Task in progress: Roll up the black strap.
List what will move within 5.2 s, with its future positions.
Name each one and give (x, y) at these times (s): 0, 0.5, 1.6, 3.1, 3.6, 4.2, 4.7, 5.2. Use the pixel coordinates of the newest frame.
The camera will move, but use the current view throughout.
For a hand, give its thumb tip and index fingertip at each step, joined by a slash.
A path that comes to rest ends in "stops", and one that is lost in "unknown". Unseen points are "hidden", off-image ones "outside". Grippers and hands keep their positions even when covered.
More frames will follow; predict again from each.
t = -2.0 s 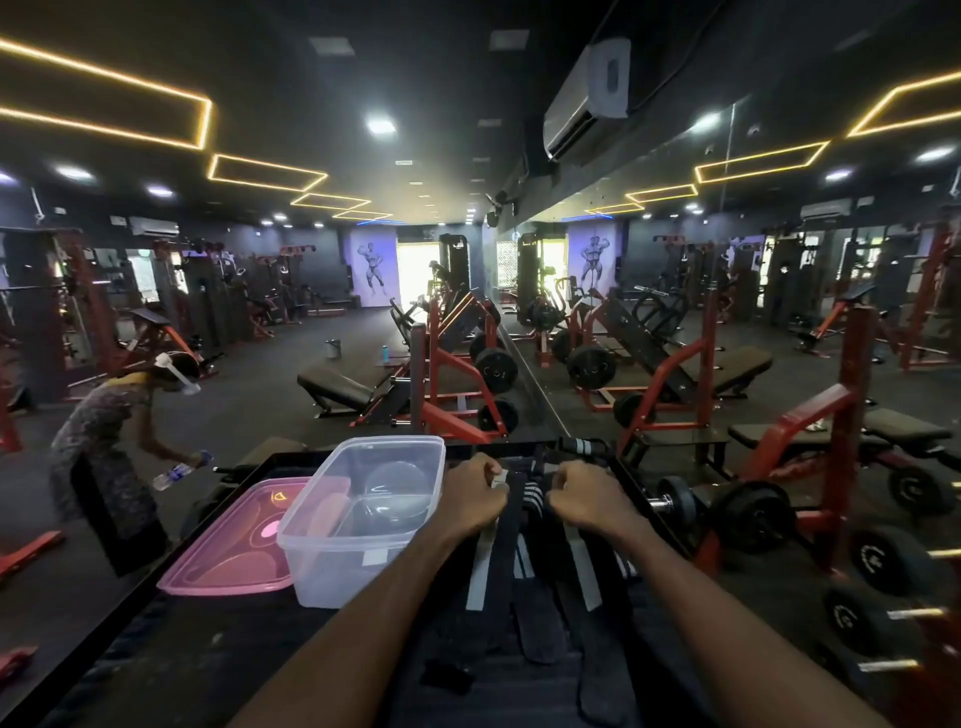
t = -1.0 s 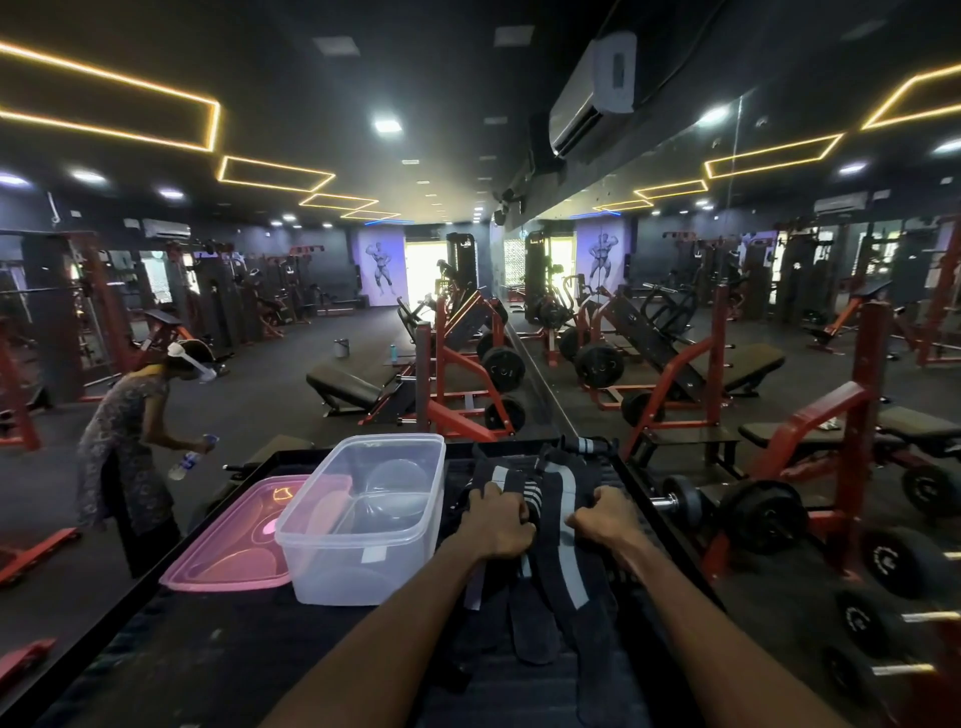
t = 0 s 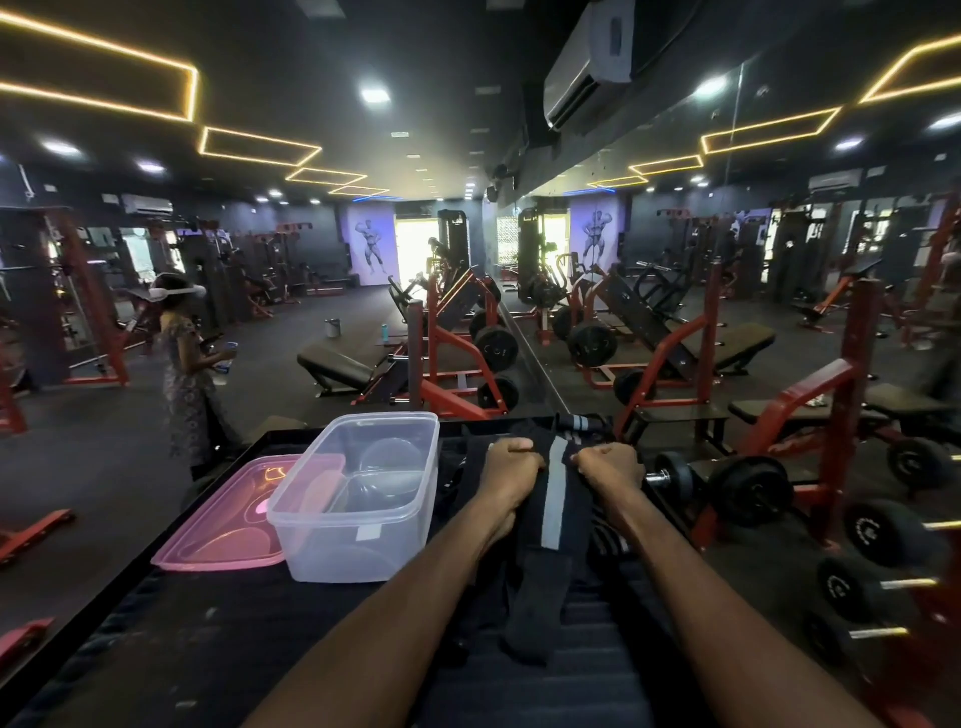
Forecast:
black wrist strap with grey stripe: (553, 503) (557, 509) (520, 579) (520, 571) (512, 564) (520, 561) (541, 538) (538, 543)
left hand: (542, 468)/(545, 460) (512, 423)/(524, 452) (504, 485)/(501, 493) (514, 482)/(514, 477) (504, 471)/(516, 475) (527, 488)/(533, 521) (525, 449)/(546, 464) (543, 491)/(553, 504)
right hand: (575, 460)/(574, 460) (551, 455)/(536, 451) (513, 493)/(493, 496) (523, 475)/(521, 474) (526, 482)/(518, 469) (544, 467)/(539, 457) (567, 422)/(562, 408) (565, 441)/(558, 427)

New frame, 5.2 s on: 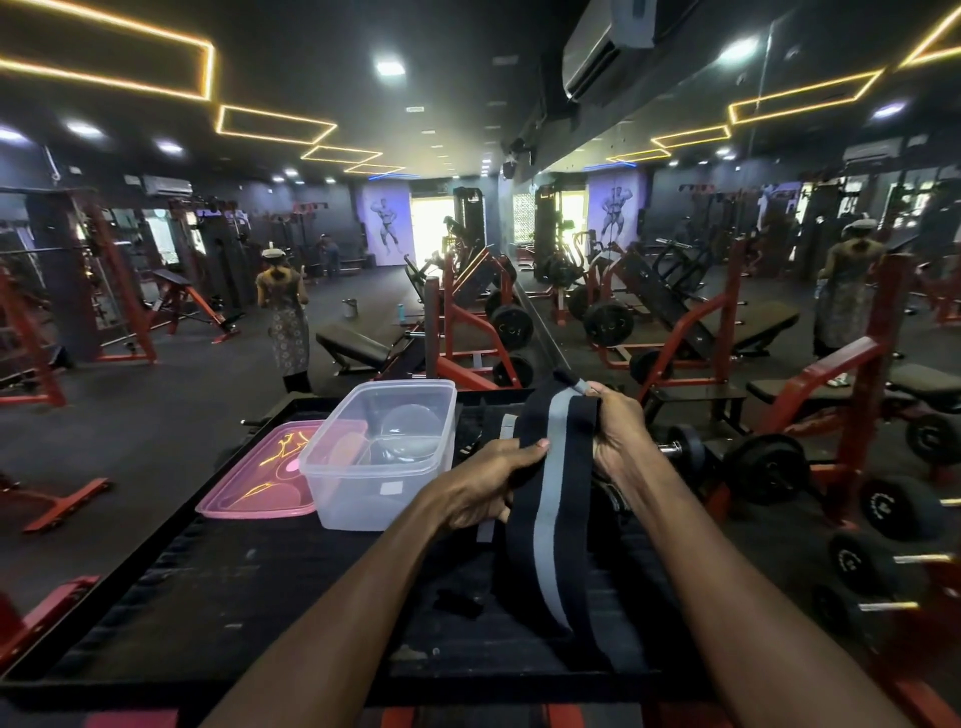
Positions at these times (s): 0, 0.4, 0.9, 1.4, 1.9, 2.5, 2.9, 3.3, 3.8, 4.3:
black wrist strap with grey stripe: (550, 495) (600, 501) (549, 517) (536, 510) (536, 544) (534, 545) (536, 551) (537, 550) (530, 546) (528, 542)
left hand: (555, 445)/(564, 459) (552, 429)/(594, 484) (518, 417)/(524, 434) (534, 426)/(564, 457) (520, 443)/(544, 466) (501, 462)/(508, 451) (505, 460)/(510, 453) (504, 456)/(514, 452) (495, 454)/(511, 447) (510, 457)/(518, 451)
right hand: (577, 403)/(570, 391) (543, 387)/(536, 393) (544, 437)/(533, 433) (540, 413)/(527, 407) (533, 455)/(524, 449) (530, 456)/(523, 453) (531, 462)/(523, 456) (537, 451)/(526, 453) (535, 451)/(522, 446) (532, 461)/(524, 452)

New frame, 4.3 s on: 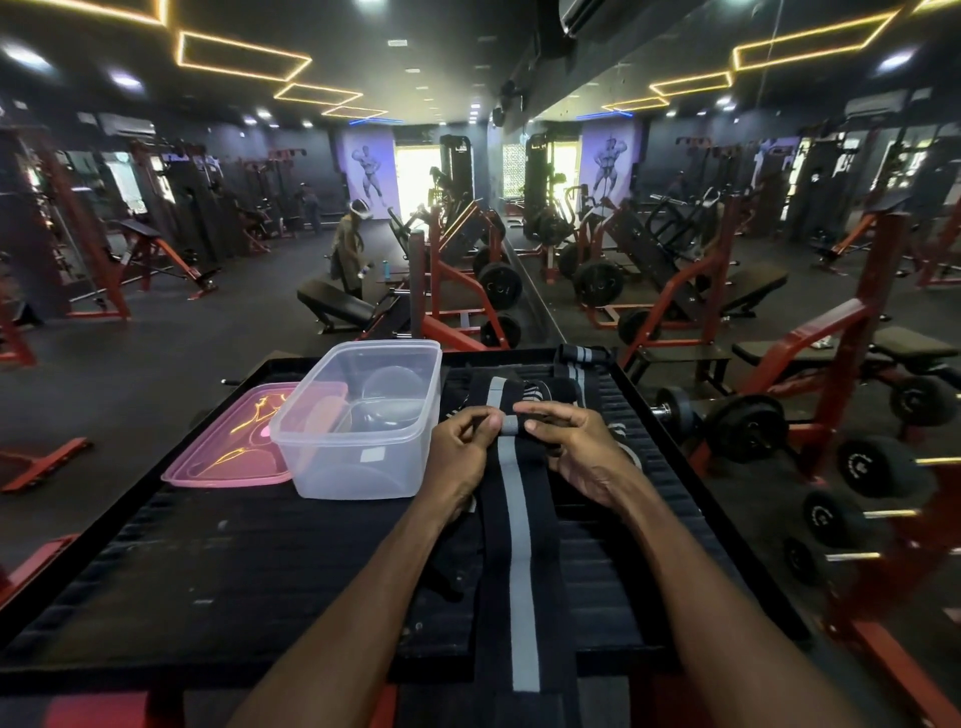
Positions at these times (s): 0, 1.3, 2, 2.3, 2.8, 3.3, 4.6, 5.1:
black wrist strap with grey stripe: (517, 510) (514, 510) (538, 499) (554, 485) (558, 492) (553, 488) (541, 454) (534, 445)
left hand: (498, 422)/(507, 417) (509, 423)/(512, 426) (516, 417)/(528, 420) (523, 418)/(532, 413) (535, 431)/(544, 431) (542, 426)/(544, 434) (531, 449)/(530, 428) (528, 444)/(524, 427)
right hand: (522, 427)/(513, 417) (523, 428)/(521, 425) (544, 420)/(538, 412) (550, 421)/(546, 406) (561, 431)/(561, 422) (562, 442)/(557, 420) (556, 440)/(551, 420) (552, 438)/(547, 414)

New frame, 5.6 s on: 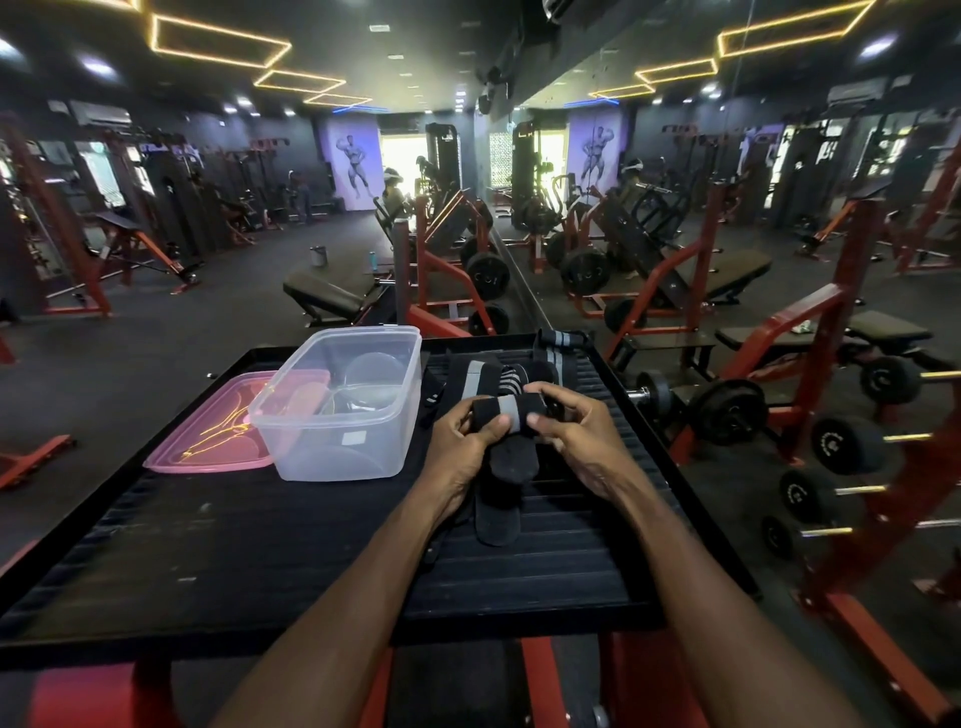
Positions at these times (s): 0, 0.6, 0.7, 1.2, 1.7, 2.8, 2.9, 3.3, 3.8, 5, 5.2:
black wrist strap with grey stripe: (510, 420) (521, 414) (518, 415) (505, 417) (493, 425) (482, 522) (490, 520) (411, 547) stops
black wrist strap with grey stripe: (471, 380) (471, 380) (471, 380) (471, 380) (471, 380) (443, 421) (444, 421) (443, 429) (422, 435) (402, 503) (396, 506)
left hand: (508, 424)/(503, 405) (510, 424)/(504, 402) (509, 436)/(504, 401) (512, 434)/(510, 404) (523, 439)/(533, 407) (464, 439)/(453, 418) (464, 439)/(452, 420) (457, 423)/(450, 410) (433, 403)/(431, 379) (428, 388)/(441, 405) (423, 396)/(419, 397)
right hand: (527, 416)/(525, 391) (523, 422)/(528, 394) (521, 416)/(525, 398) (514, 443)/(522, 413) (532, 459)/(540, 430) (563, 504)/(588, 494) (560, 509)/(589, 491) (540, 442)/(554, 436) (482, 394)/(474, 408) (435, 404)/(428, 406) (431, 399)/(427, 414)

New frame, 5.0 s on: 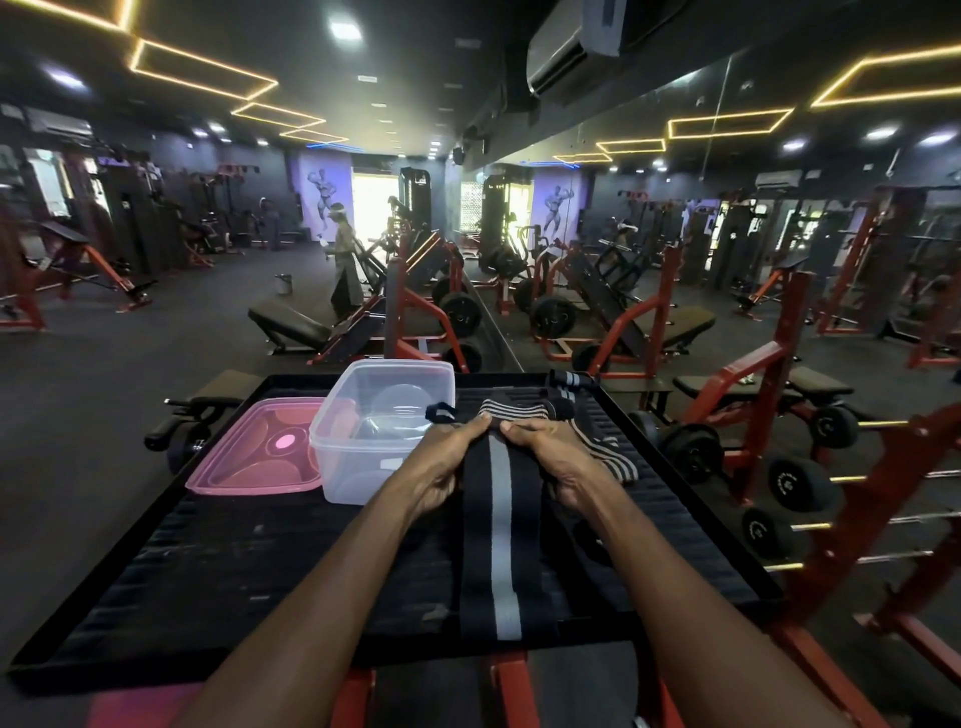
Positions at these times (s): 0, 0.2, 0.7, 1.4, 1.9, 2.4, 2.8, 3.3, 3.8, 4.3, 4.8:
black wrist strap with grey stripe: (500, 518) (498, 519) (494, 521) (487, 527) (481, 524) (484, 519) (475, 518) (469, 522) (473, 540) (482, 536) (501, 523)
left hand: (493, 418)/(500, 434) (487, 424)/(484, 426) (485, 440)/(482, 432) (477, 442)/(472, 441) (471, 441)/(471, 435) (474, 434)/(478, 432) (463, 443)/(473, 430) (461, 444)/(465, 438) (469, 472)/(469, 462) (472, 483)/(471, 470) (471, 486)/(472, 471)
right hand: (499, 432)/(491, 434) (496, 427)/(493, 441) (495, 446)/(495, 435) (490, 447)/(479, 437) (486, 440)/(475, 434) (490, 444)/(483, 434) (482, 437)/(474, 445) (477, 445)/(472, 441) (475, 463)/(472, 463) (483, 488)/(481, 481) (486, 481)/(482, 479)

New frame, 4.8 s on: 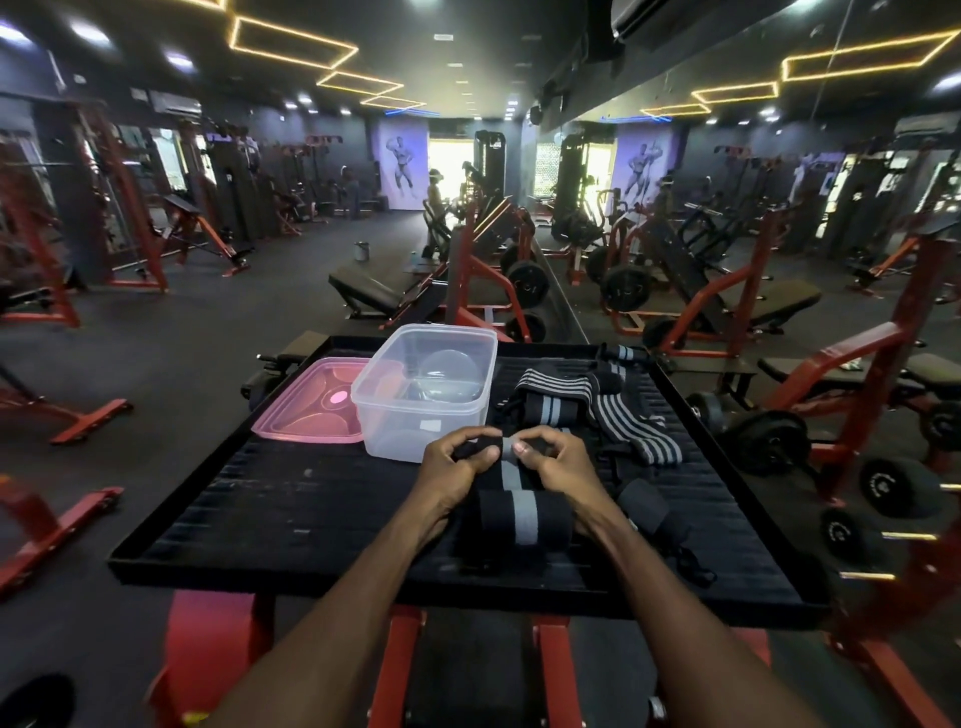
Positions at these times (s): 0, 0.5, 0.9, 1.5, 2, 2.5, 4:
black wrist strap with grey stripe: (518, 489) (507, 489) (502, 487) (507, 488) (510, 483) (511, 476) (509, 455)

